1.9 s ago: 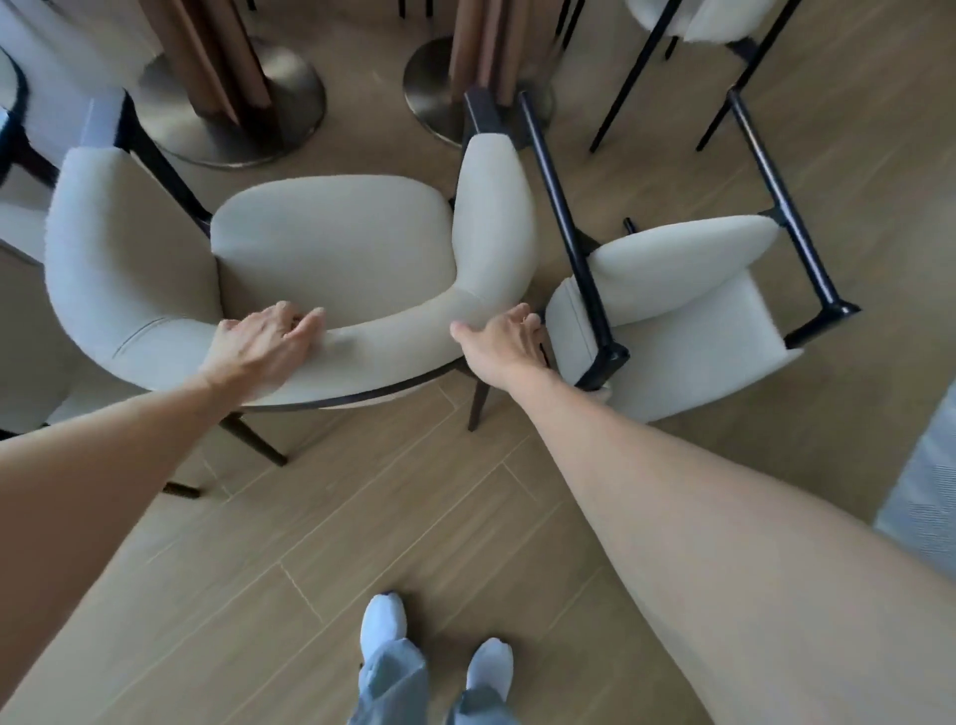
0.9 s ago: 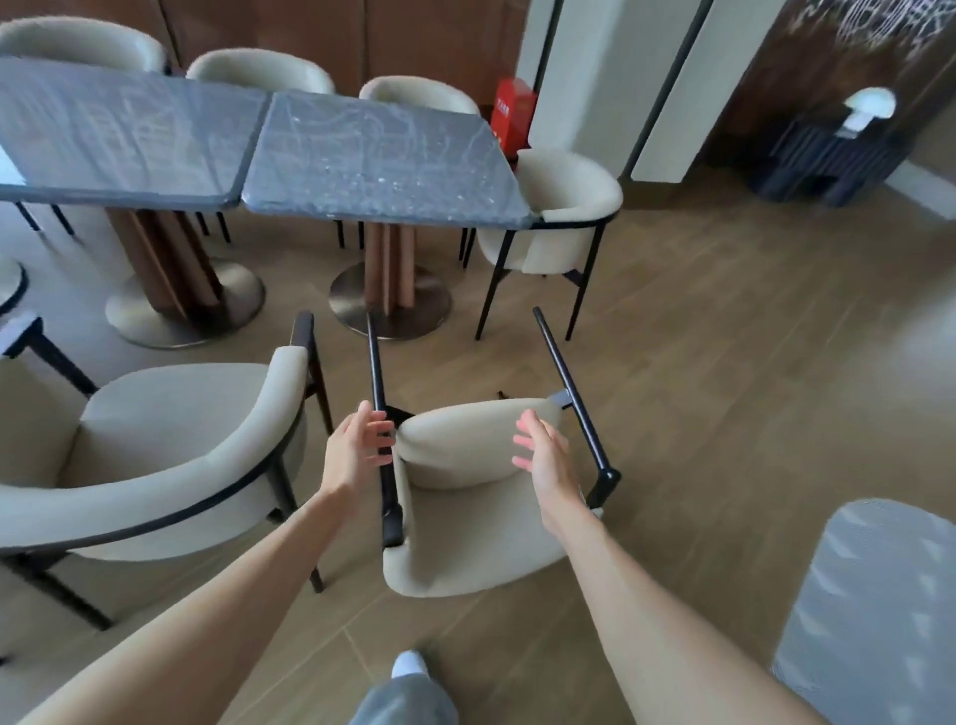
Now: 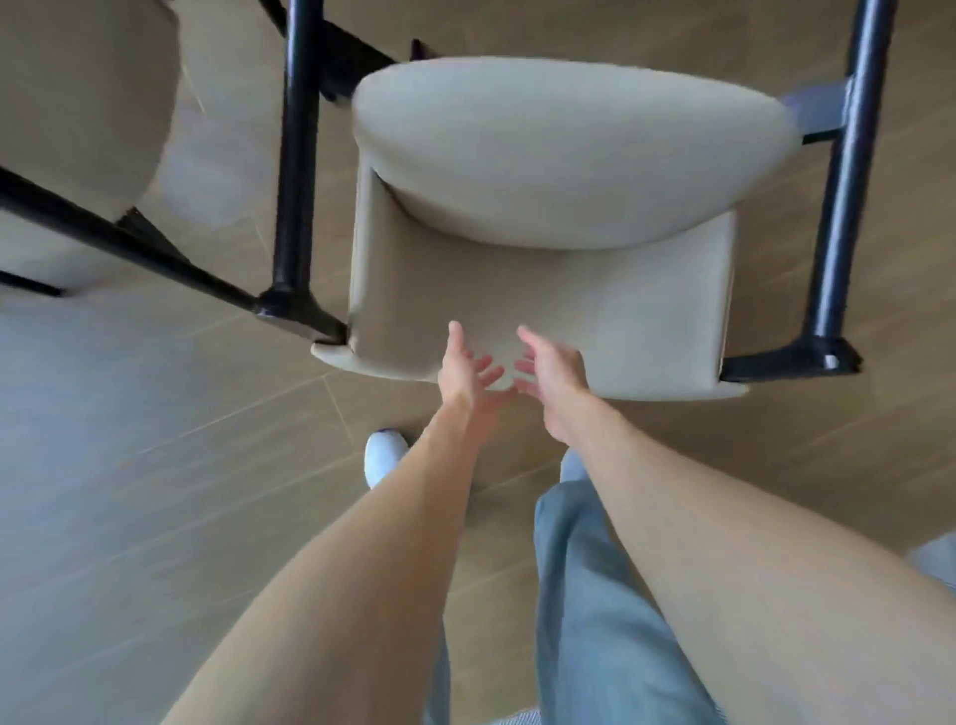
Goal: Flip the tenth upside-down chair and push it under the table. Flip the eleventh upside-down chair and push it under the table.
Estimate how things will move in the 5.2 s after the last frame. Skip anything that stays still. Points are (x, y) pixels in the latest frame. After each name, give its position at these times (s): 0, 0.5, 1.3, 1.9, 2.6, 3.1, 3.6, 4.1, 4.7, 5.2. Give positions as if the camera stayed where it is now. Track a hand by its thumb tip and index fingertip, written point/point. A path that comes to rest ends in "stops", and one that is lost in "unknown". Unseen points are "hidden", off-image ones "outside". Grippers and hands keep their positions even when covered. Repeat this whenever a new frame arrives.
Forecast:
cream armchair with black frame: (545, 239) (545, 239) (563, 293) (627, 215) outside outside outside outside stops
left hand: (463, 319)/(482, 347) (472, 374)/(450, 392) (474, 402)/(459, 415) (523, 444)/(460, 504) outside/(379, 145) unknown
right hand: (513, 332)/(515, 350) (549, 376)/(560, 391) (586, 410)/(591, 421) (737, 448)/(738, 484) (926, 8)/(927, 155) unknown

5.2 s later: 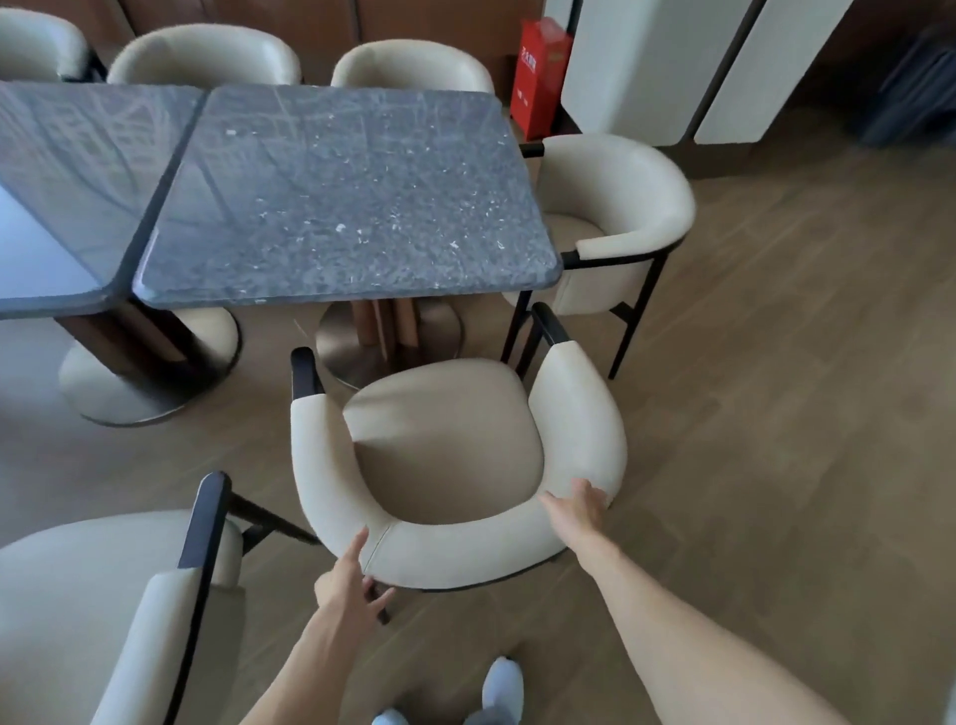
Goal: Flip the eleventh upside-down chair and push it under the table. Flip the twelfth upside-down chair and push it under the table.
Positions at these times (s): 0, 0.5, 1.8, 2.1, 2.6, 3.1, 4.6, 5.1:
cream armchair with black frame: (451, 456) (452, 464) (431, 475) (434, 468) (432, 464) (431, 468) (452, 457) (452, 457)
left hand: (376, 530)/(368, 559) (454, 526)/(450, 559) (385, 551)/(385, 578) (391, 547)/(392, 572) (381, 548)/(382, 573) (378, 548)/(379, 578) outside outside
right hand: (544, 498)/(568, 491) (559, 486)/(596, 521) (515, 523)/(506, 552) (519, 511)/(514, 538) (518, 519)/(516, 546) (513, 526)/(514, 548) outside outside

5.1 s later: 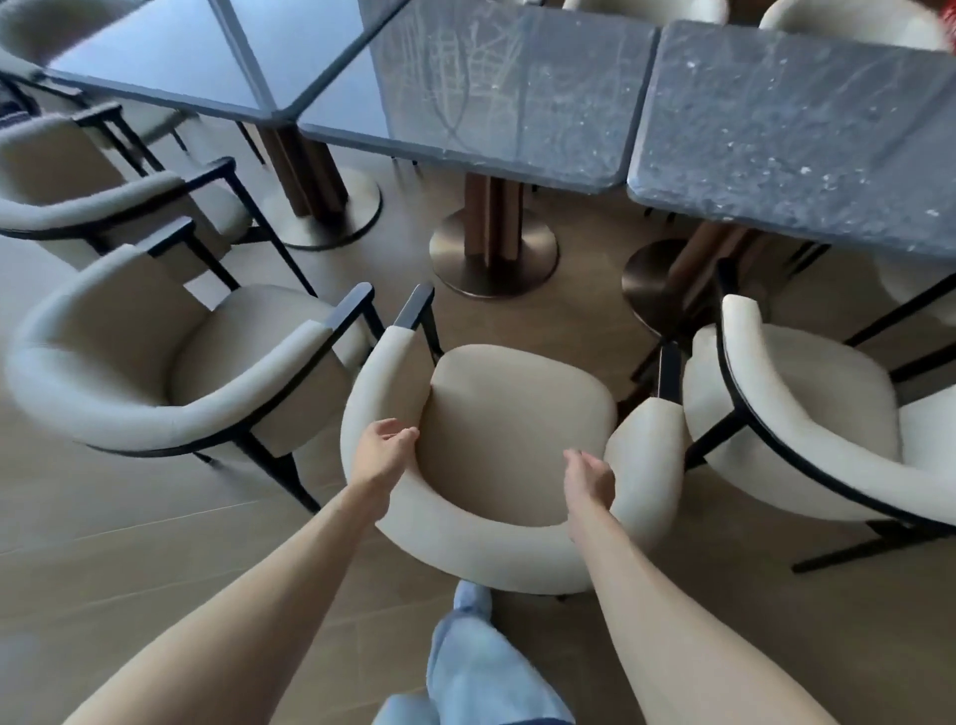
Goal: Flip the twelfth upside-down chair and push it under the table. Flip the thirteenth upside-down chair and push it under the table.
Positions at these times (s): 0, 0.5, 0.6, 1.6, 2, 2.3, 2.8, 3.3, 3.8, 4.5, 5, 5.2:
cream armchair with black frame: (508, 456) (504, 457) (503, 455) (523, 371) (527, 358) (528, 355) (542, 361) stops
cream armchair with black frame: (202, 359) (202, 359) (202, 359) (202, 359) (202, 359) (202, 359) (202, 359) (202, 359) (202, 359) (202, 359) (124, 335) (130, 327)
left hand: (412, 428)/(399, 420) (443, 501)/(424, 534) (441, 500)/(433, 530) (482, 388)/(474, 405) (488, 367)/(479, 391) (485, 364)/(475, 388) (428, 353)/(439, 365) outside outside (21, 380)/(25, 399) (53, 355)/(70, 381) (64, 353)/(79, 369)
right hand: (566, 456)/(566, 468) (532, 533)/(510, 553) (523, 535)/(503, 545) (549, 415)/(548, 424) (557, 392)/(553, 407) (558, 385)/(553, 402) (484, 384)/(483, 386) (134, 425)/(142, 415) outside (61, 415)/(73, 433) (119, 399)/(145, 420) (126, 396)/(155, 410)

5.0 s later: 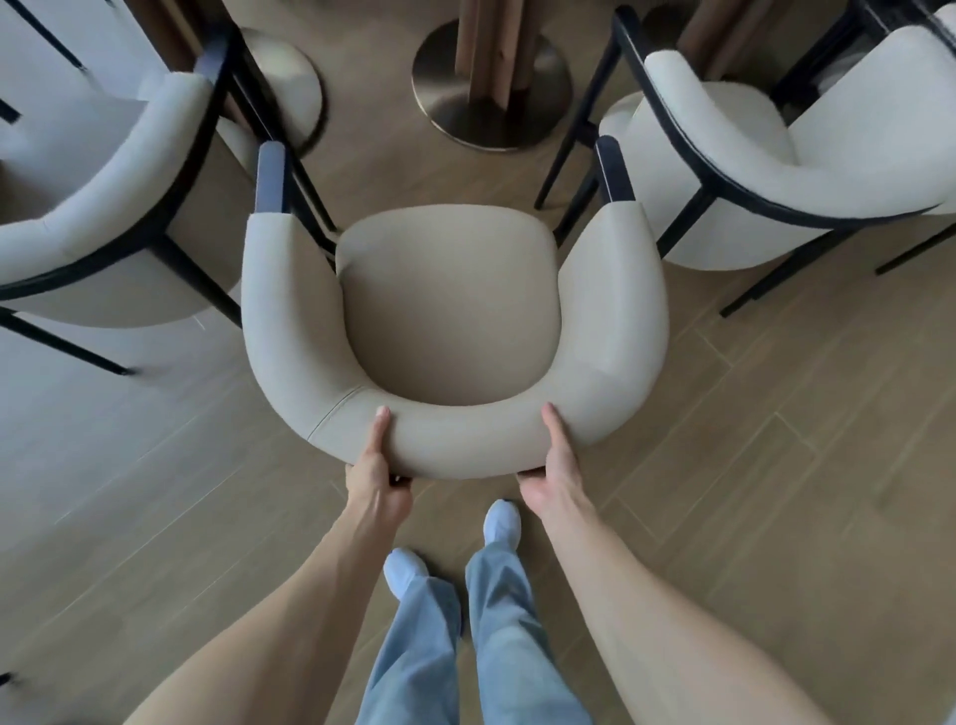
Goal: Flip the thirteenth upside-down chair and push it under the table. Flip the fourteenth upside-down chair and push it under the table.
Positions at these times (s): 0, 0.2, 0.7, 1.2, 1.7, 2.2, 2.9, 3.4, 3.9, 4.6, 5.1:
cream armchair with black frame: (451, 329) (451, 325) (452, 250) (443, 197) (440, 187) (445, 190) (467, 181) stops
cream armchair with black frame: (97, 209) (97, 209) (97, 209) (97, 209) (97, 209) (97, 209) (97, 209) (97, 209) (97, 209) (71, 198) (62, 199)
left hand: (394, 403)/(384, 430) (398, 393)/(383, 409) (409, 283)/(397, 319) (393, 209)/(382, 247) (382, 192)/(374, 240) (394, 207)/(383, 254) (254, 115)/(276, 125) outside outside outside outside
right hand: (536, 401)/(540, 413) (538, 394)/(541, 397) (547, 283)/(551, 291) (520, 212)/(526, 226) (516, 198)/(521, 227) (524, 198)/(534, 238) (402, 128)/(404, 126) outside outside outside outside

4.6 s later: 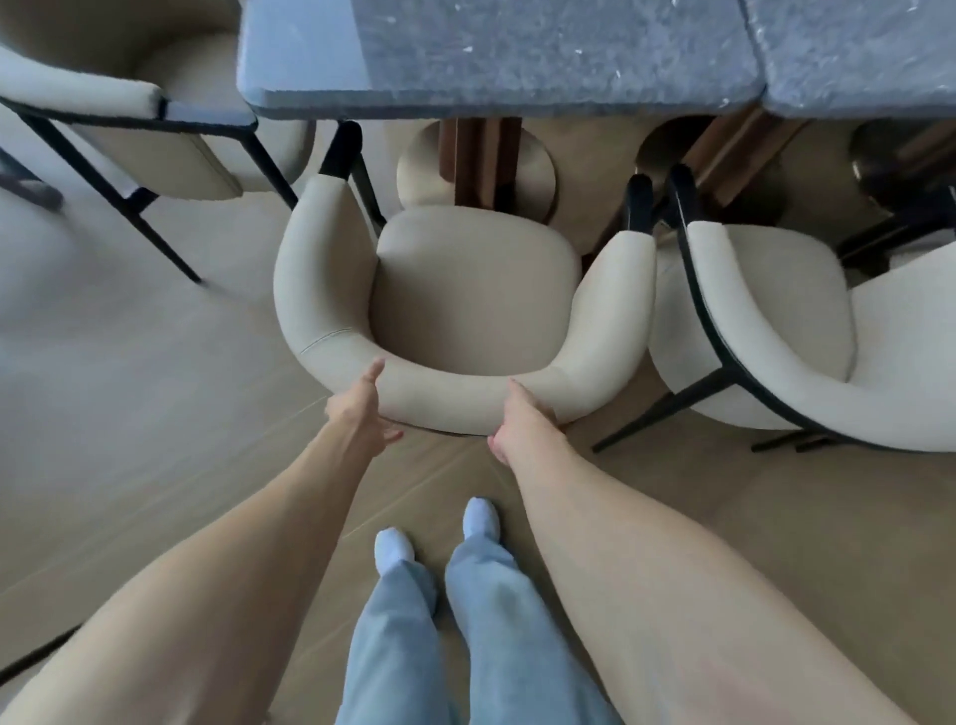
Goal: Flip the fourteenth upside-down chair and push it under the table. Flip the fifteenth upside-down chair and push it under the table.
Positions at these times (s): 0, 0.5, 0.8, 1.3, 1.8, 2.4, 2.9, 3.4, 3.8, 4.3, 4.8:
cream armchair with black frame: (471, 311) (465, 310) (469, 318) (472, 321) (287, 184) stops
left hand: (387, 357)/(365, 393) (381, 360)/(360, 384) (412, 382)/(393, 402) (416, 387)/(400, 409) (407, 413)/(401, 439) outside outside outside outside outside outside
right hand: (506, 381)/(503, 410) (473, 384)/(485, 404) (507, 393)/(520, 412) (519, 397)/(531, 417) (514, 410)/(517, 428) (239, 280)/(236, 264) outside outside outside outside outside

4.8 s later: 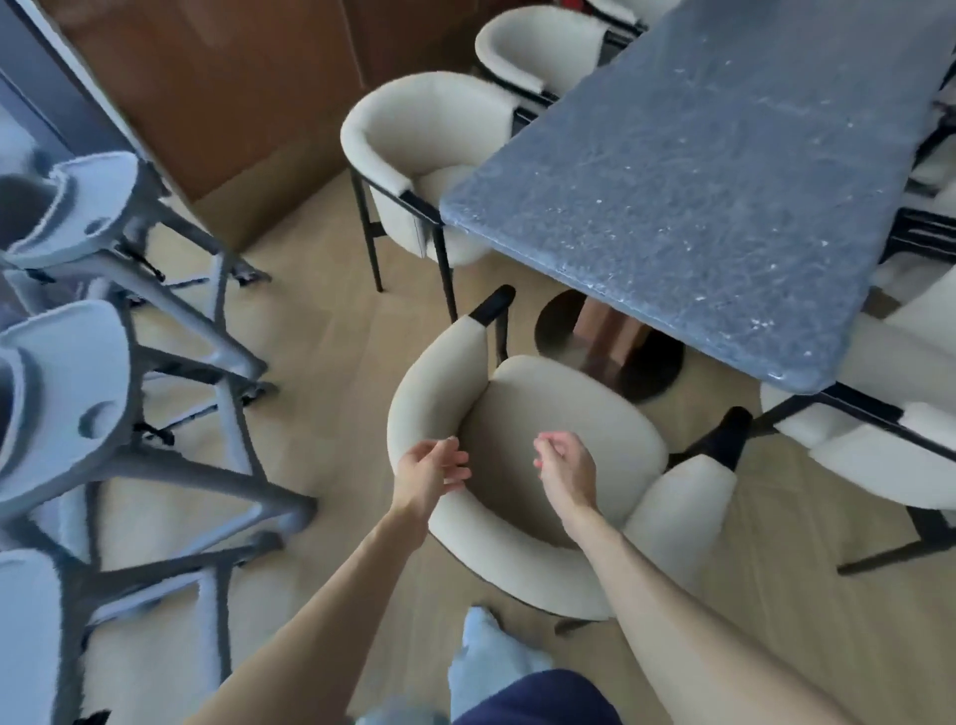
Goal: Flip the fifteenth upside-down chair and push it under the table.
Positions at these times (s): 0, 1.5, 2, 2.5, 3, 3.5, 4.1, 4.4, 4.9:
cream armchair with black frame: (553, 463) (520, 444) (511, 427) (503, 427) (496, 427) stops
left hand: (452, 446)/(459, 453) (428, 439)/(418, 453) (416, 419)/(411, 435) (407, 421)/(404, 437) (402, 427)/(399, 442) (405, 428)/(405, 439) (407, 424)/(399, 443) (407, 425)/(395, 446) (399, 342)/(410, 350)
right hand: (540, 444)/(537, 443) (488, 506)/(490, 516) (474, 479)/(478, 485) (464, 481)/(475, 492) (459, 483)/(465, 496) (461, 488)/(468, 499) (466, 487)/(468, 495) (467, 484)/(457, 505) (456, 358)/(452, 365)

